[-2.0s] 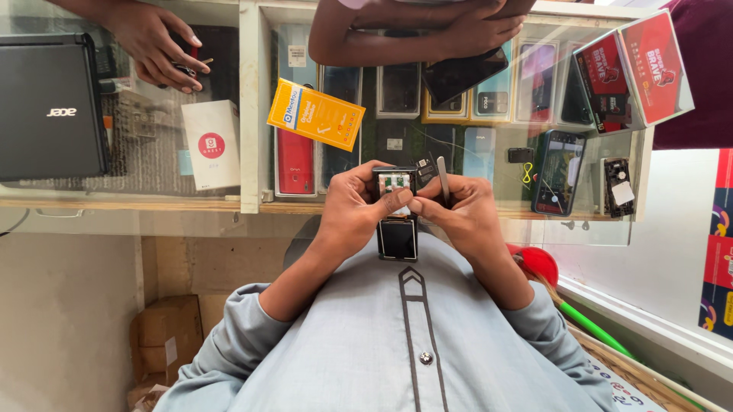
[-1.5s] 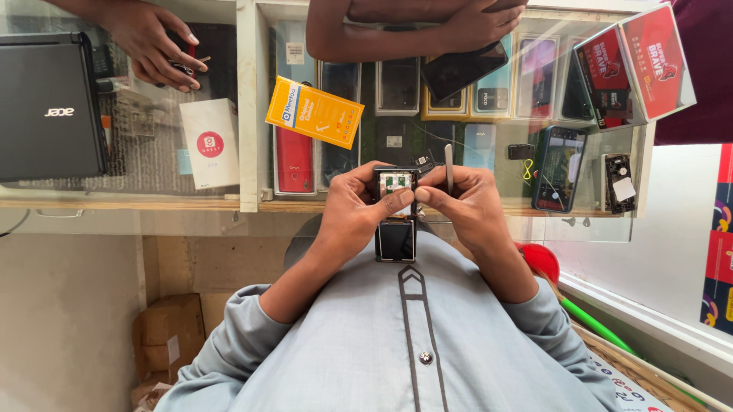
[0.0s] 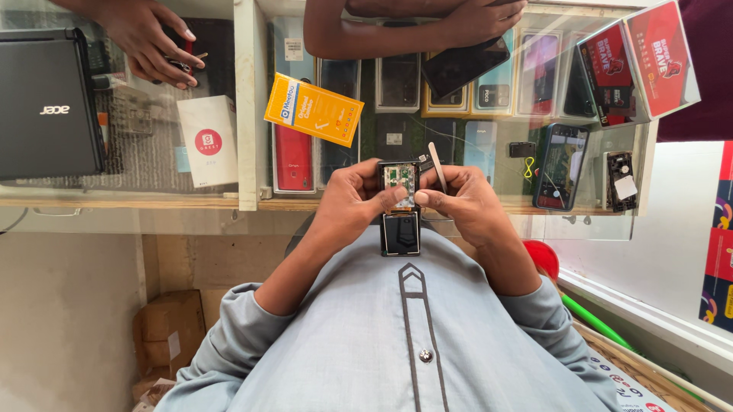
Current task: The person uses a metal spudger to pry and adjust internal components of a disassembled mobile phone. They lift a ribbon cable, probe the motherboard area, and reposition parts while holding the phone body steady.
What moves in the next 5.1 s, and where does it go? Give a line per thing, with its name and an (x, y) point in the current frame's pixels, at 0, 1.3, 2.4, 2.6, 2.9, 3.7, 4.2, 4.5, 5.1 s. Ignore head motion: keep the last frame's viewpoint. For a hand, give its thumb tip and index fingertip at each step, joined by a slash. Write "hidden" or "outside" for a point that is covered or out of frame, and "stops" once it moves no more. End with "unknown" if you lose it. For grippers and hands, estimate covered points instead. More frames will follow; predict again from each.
disassembled black keypad phone: (400, 208) (396, 193) (429, 212) (423, 213) (412, 199) (413, 189) (411, 188) stops
metal tweezers (spudger): (441, 176) (437, 169) (471, 156) (454, 155) (453, 143) (509, 167) (492, 163) (495, 173) (473, 233)
left hand: (406, 193)/(405, 181) (403, 176)/(401, 164) (375, 164)/(430, 190) (383, 161)/(447, 184) (393, 172)/(423, 157) (406, 187)/(416, 146) (400, 186)/(414, 143) (393, 177)/(416, 148) (388, 171)/(417, 156)
right hand: (419, 196)/(417, 192) (429, 176)/(416, 176) (474, 168)/(455, 172) (455, 166)/(441, 178) (443, 151)/(433, 141) (534, 163)/(495, 162) (502, 159)/(475, 152) (502, 175)/(481, 162) (452, 233)/(456, 223)

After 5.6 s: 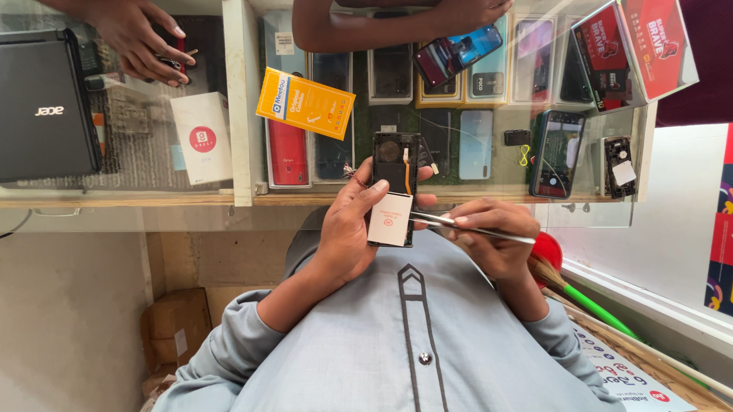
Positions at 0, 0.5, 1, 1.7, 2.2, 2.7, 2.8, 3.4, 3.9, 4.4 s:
disassembled black keypad phone: (394, 190) (402, 208) (411, 222) (410, 222) (405, 212) (414, 211) stops
metal tweezers (spudger): (472, 228) (469, 185) (389, 148) (387, 124) (470, 171) (484, 207) (479, 212) (478, 205) (463, 217) (458, 214)
small white wired component: (348, 169) (348, 169) (368, 182) (369, 163) (394, 165) (448, 177) (454, 177) (442, 175) (447, 172) (451, 169)
left hand: (383, 180)/(402, 154) (396, 200)/(416, 176) (406, 215)/(429, 196) (405, 217)/(426, 198) (387, 200)/(421, 176) (389, 195)/(432, 176) (390, 196)/(432, 176) (391, 202)/(434, 182) stops
right hand: (459, 231)/(460, 220) (473, 151)/(455, 168) (374, 168)/(366, 185) (378, 164)/(375, 169) (429, 172)/(427, 161) (451, 179)/(458, 169) (450, 177)/(457, 169) (446, 173)/(454, 167) stops

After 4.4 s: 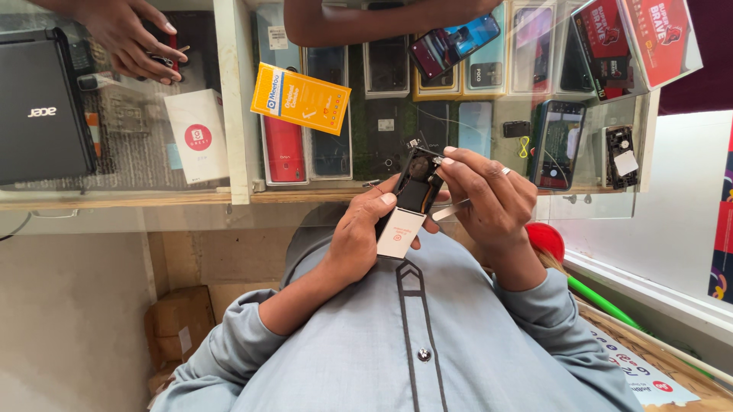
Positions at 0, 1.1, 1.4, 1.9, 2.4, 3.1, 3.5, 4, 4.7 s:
metal tweezers (spudger): (456, 207) (456, 204) (472, 172) (469, 174) (474, 173) (458, 183) (455, 178) (452, 200) (466, 194)

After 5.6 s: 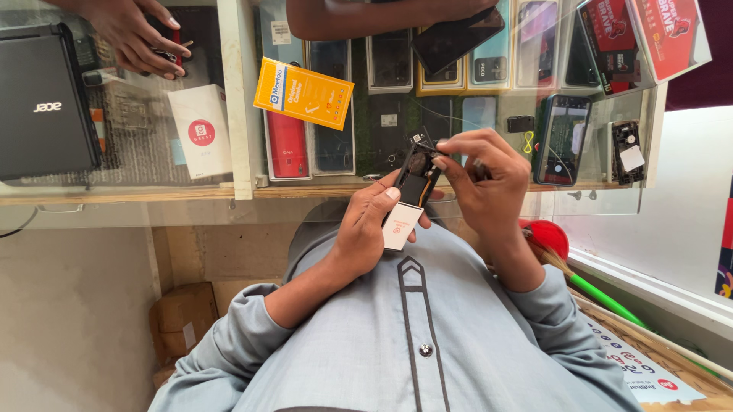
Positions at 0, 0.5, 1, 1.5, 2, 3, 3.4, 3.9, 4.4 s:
metal tweezers (spudger): (478, 168) (476, 158) (457, 183) (450, 180) (449, 172) (531, 184) (508, 197) (501, 202) (481, 215)
right hand: (435, 159)/(446, 142) (434, 162)/(442, 157) (435, 154)/(440, 151) (440, 166)/(442, 154) (439, 169)/(444, 155) (626, 174)/(501, 163) (469, 181)/(475, 171) (450, 182)/(468, 169) (439, 182)/(454, 175)

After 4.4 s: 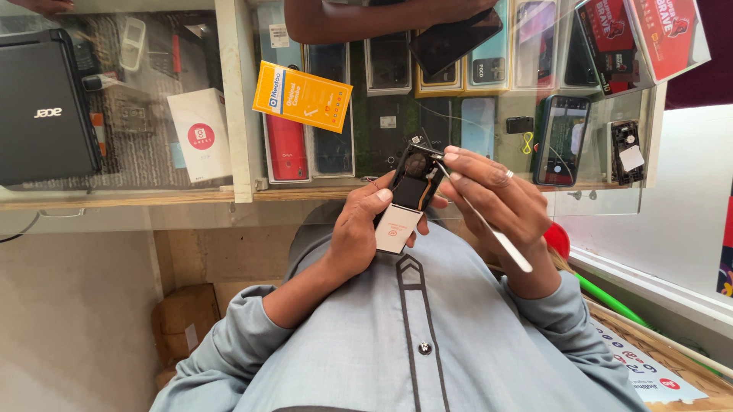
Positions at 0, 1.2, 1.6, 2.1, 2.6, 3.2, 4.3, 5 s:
disassembled black keypad phone: (408, 199) (411, 202) (412, 202) (412, 202) (411, 202) (410, 202) (425, 218) (412, 211)
metal tweezers (spudger): (482, 216) (497, 201) (504, 195) (504, 197) (496, 197) (496, 192) hidden (425, 185)
small white wired component: (436, 156) (438, 160) (440, 160) (439, 160) (438, 159) (436, 158) (464, 186) hidden
small round black speaker: (370, 177) (370, 177) (370, 177) (370, 177) (370, 177) (370, 177) (370, 177) (404, 174)
left hand: (386, 191)/(427, 173) (390, 191)/(428, 171) (390, 191)/(427, 173) (391, 191)/(429, 175) (390, 189)/(428, 173) (389, 188)/(427, 171) (410, 213)/(445, 196) (395, 202)/(429, 186)
right hand: (440, 183)/(454, 176) (449, 170)/(461, 172) (452, 172)/(466, 175) (452, 171)/(468, 174) (446, 170)/(459, 170) (447, 167)/(459, 169) (387, 160)/(375, 175) (416, 190)/(402, 171)

